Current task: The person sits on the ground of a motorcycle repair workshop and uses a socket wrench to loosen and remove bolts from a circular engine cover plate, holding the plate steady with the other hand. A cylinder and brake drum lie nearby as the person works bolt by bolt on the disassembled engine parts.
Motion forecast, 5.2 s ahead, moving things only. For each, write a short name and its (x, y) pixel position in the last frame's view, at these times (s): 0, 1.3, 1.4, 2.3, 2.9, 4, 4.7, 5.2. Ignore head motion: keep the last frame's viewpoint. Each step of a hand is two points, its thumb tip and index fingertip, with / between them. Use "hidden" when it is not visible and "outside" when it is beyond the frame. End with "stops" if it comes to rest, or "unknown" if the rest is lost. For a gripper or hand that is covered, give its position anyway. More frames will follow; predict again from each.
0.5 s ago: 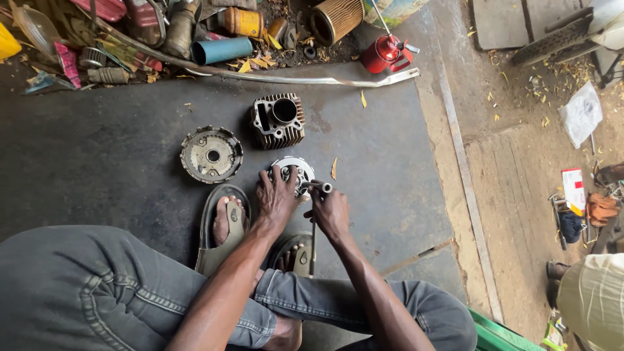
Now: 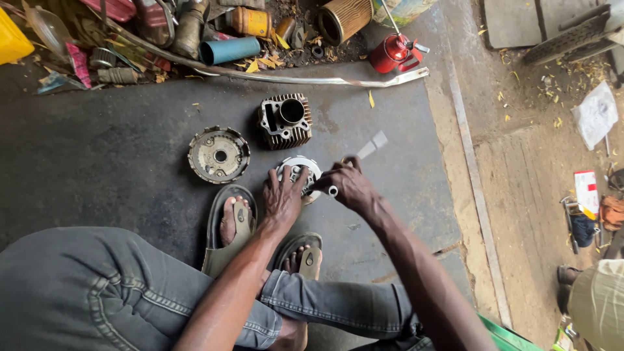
T-shaped metal socket wrench: (337, 175) (340, 187) (334, 189) (337, 182) (350, 193) (327, 206) (303, 200) (316, 194)
left hand: (310, 200)/(306, 169) (307, 201)/(304, 167) (308, 200)/(302, 166) (306, 197)/(309, 168) (299, 189)/(309, 186) (288, 193)/(298, 161) (285, 190)/(303, 167) (283, 186)/(306, 166)
right hand: (329, 177)/(311, 182) (333, 187)/(332, 182) (326, 189)/(326, 185) (337, 187)/(316, 184) (345, 197)/(339, 186) (317, 201)/(317, 194) (298, 185)/(300, 192) (306, 184)/(307, 186)

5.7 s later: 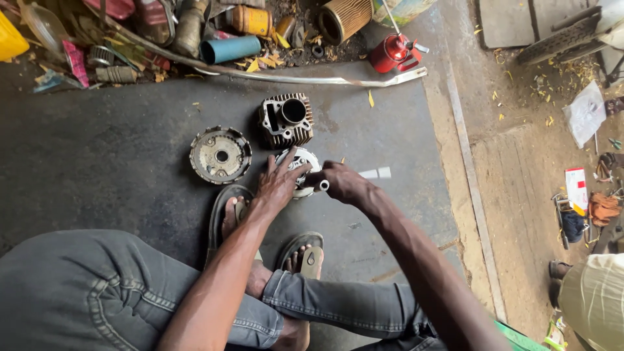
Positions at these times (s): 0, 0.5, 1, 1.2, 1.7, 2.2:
T-shaped metal socket wrench: (330, 179) (340, 186) (324, 192) (319, 192) (328, 180) (339, 198)
left hand: (291, 179)/(310, 166) (294, 190)/(306, 164) (304, 193)/(300, 161) (302, 192)/(299, 161) (286, 186)/(308, 170) (300, 197)/(305, 165)
right hand: (322, 181)/(305, 177) (330, 193)/(324, 181) (317, 186)/(317, 178) (315, 184)/(316, 178) (322, 188)/(302, 190) (328, 196)/(324, 183)

